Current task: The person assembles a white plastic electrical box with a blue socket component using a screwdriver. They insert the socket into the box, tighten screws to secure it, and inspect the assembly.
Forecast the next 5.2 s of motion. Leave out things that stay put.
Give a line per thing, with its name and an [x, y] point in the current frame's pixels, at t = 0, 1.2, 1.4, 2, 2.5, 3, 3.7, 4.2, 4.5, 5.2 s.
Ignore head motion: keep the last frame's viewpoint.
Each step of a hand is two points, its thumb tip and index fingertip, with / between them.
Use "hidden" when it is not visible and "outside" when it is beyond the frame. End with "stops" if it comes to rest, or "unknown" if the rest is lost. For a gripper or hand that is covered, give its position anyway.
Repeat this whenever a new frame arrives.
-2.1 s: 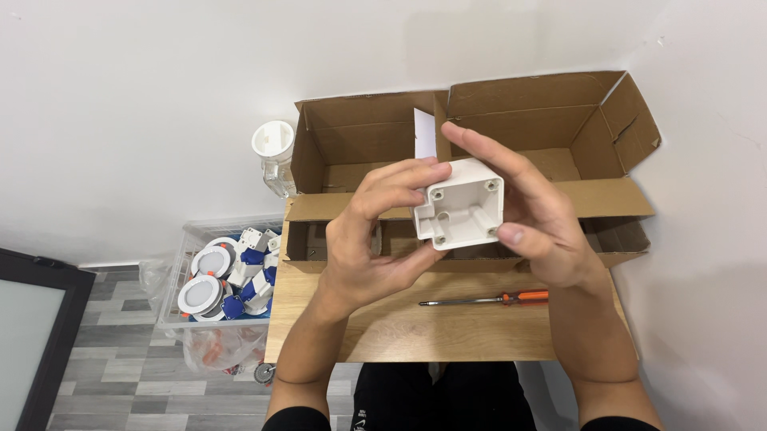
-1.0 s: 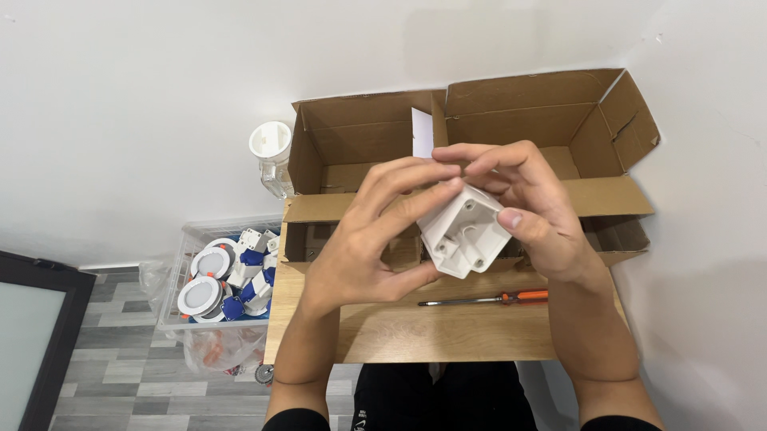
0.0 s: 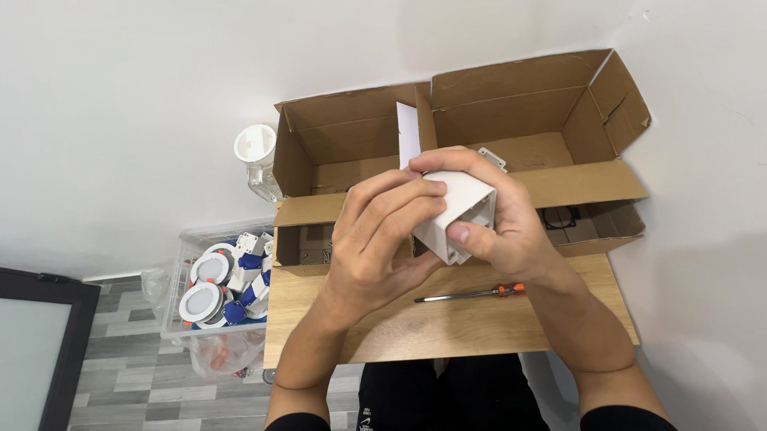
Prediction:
white plastic electrical box shell: [457, 214] [458, 218] [458, 217] [455, 217] [455, 216] [445, 203] [444, 203] [442, 202] stops
left hand: [458, 226]/[440, 200] [452, 222]/[448, 207] [454, 220]/[450, 204] [450, 217]/[448, 203] [442, 214]/[448, 204] [442, 202]/[437, 191] [448, 202]/[446, 194] [445, 203]/[446, 192] [448, 204]/[448, 194] [452, 202]/[451, 185]
right hand: [451, 224]/[419, 163] [459, 231]/[425, 179] [457, 227]/[428, 177] [456, 230]/[424, 178] [455, 230]/[423, 176] [447, 214]/[423, 159] [448, 214]/[433, 168] stops

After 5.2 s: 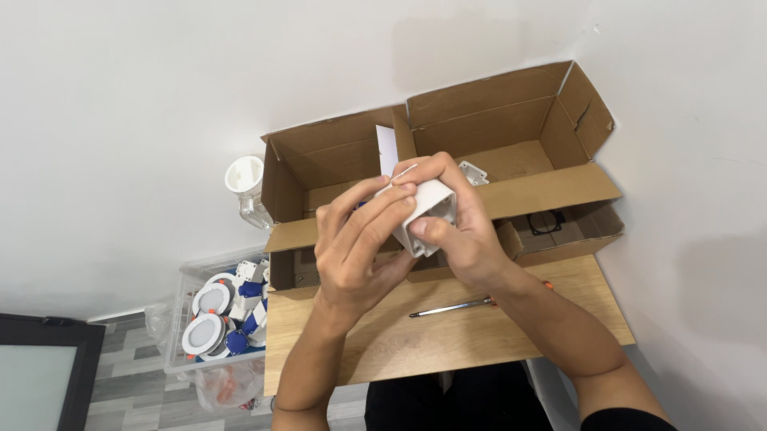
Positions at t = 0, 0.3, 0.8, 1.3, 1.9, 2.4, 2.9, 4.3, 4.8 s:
white plastic electrical box shell: [422, 212] [414, 212] [406, 207] [435, 180] [533, 149] [487, 163] stops
white socket box with blue cover: hidden hidden hidden hidden hidden hidden hidden [228, 320] [262, 395]
left hand: [425, 216]/[418, 200] [425, 227]/[392, 188] [422, 228]/[381, 186] [404, 205]/[413, 187] [400, 211]/[391, 191] [422, 281]/[415, 259] [284, 401]/[282, 402] [251, 329]/[230, 319] [271, 405]/[255, 375]
right hand: [416, 225]/[403, 180] [451, 198]/[407, 144] [497, 170]/[482, 174] [419, 227]/[416, 149] [530, 153]/[524, 127] [541, 143]/[534, 138] unknown

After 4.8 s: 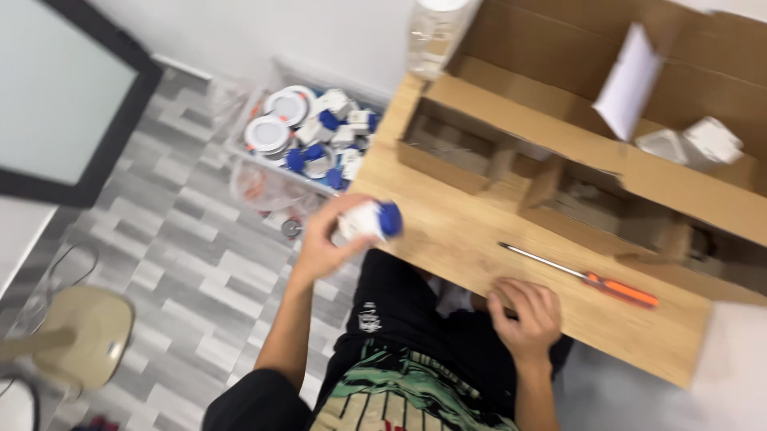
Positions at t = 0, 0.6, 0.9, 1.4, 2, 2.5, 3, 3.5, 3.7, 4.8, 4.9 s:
white socket box with blue cover: [368, 221] [517, 279] [521, 273] [526, 270] [528, 274] [527, 273] [528, 272] [531, 274] stops
white plastic cable gland: hidden [496, 280] [498, 273] [505, 270] [507, 272] [506, 271] [506, 270] [510, 271] [511, 271] [602, 212] [611, 201]
left hand: [373, 235]/[368, 201] [509, 300]/[516, 273] [513, 292]/[521, 265] [509, 281]/[516, 271] [508, 283]/[522, 267] [506, 282]/[502, 263] [506, 283]/[507, 266] [511, 286]/[516, 264] [512, 282]/[528, 264] [597, 223]/[598, 223] [595, 213]/[602, 215]
right hand: [495, 286]/[497, 285] [487, 303]/[532, 267] [502, 294]/[526, 261] [503, 291]/[522, 262] [506, 291]/[526, 265] [505, 291]/[528, 265] stops

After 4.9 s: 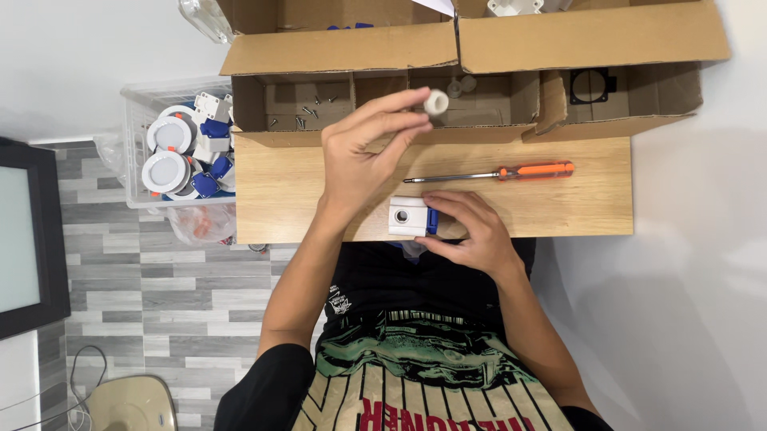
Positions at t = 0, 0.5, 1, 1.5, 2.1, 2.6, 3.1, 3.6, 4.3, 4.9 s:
white socket box with blue cover: [412, 217] [412, 216] [404, 211] [393, 203] stops
orange-handled screwdriver: [489, 175] [489, 175] [488, 175] [527, 221] [511, 232] stops
left hand: [431, 123]/[433, 123] [426, 207]/[427, 188] [426, 229]/[425, 208] [413, 218]/[411, 200] stops
right hand: [417, 235]/[423, 200] [448, 233]/[460, 198] [516, 189]/[525, 168] [574, 232]/[578, 220] [557, 236]/[560, 226] [548, 242]/[547, 230] [554, 244]/[549, 228] [547, 250]/[553, 236] [549, 244]/[555, 233] [542, 245]/[554, 233]

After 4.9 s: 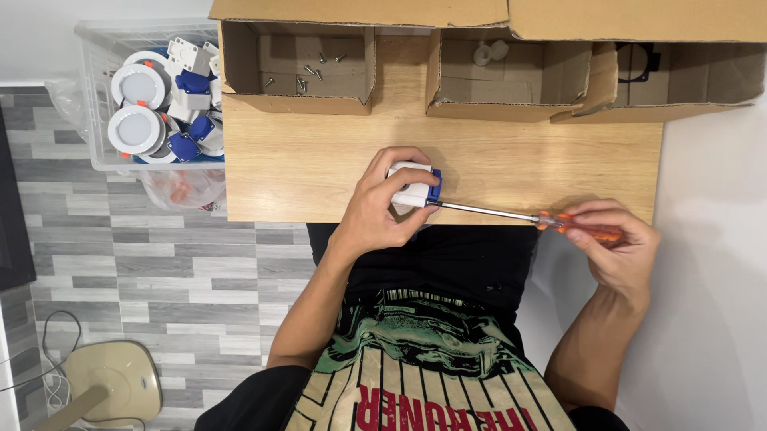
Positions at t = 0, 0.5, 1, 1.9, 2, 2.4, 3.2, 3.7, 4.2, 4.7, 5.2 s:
right hand: [566, 232]/[580, 220] [572, 223]/[573, 218] [586, 218]/[569, 217] [576, 222]/[574, 215] [571, 226]/[578, 216] [579, 218]/[570, 215] [571, 228]/[572, 219] [581, 222]/[568, 214] [564, 240]/[579, 226] [567, 240]/[581, 231] [565, 247]/[583, 236]

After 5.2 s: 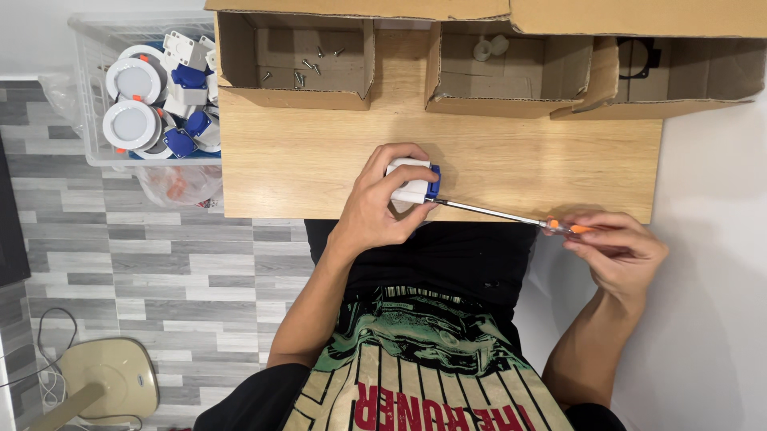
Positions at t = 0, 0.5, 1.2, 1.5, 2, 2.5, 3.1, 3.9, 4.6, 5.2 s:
orange-handled screwdriver: [538, 223] [549, 223] [561, 226] [566, 204] [562, 195] [544, 211] [540, 213] [535, 215] stops
small metal screw: [434, 200] [447, 201] [316, 48] hidden hidden hidden hidden hidden hidden hidden
left hand: [434, 199]/[434, 179] [442, 203]/[445, 202] [321, 50]/[302, 58] [429, 190]/[408, 159] [443, 210]/[435, 169] [440, 198]/[435, 184] [446, 206]/[438, 181] stops
right hand: [564, 245]/[582, 234] [580, 248]/[602, 242] [594, 253]/[616, 247] [623, 224]/[632, 211] [615, 220]/[622, 210] [602, 221]/[611, 214] [595, 222]/[599, 215] [595, 205]/[572, 237] [572, 239]/[573, 222] [587, 221]/[575, 213]

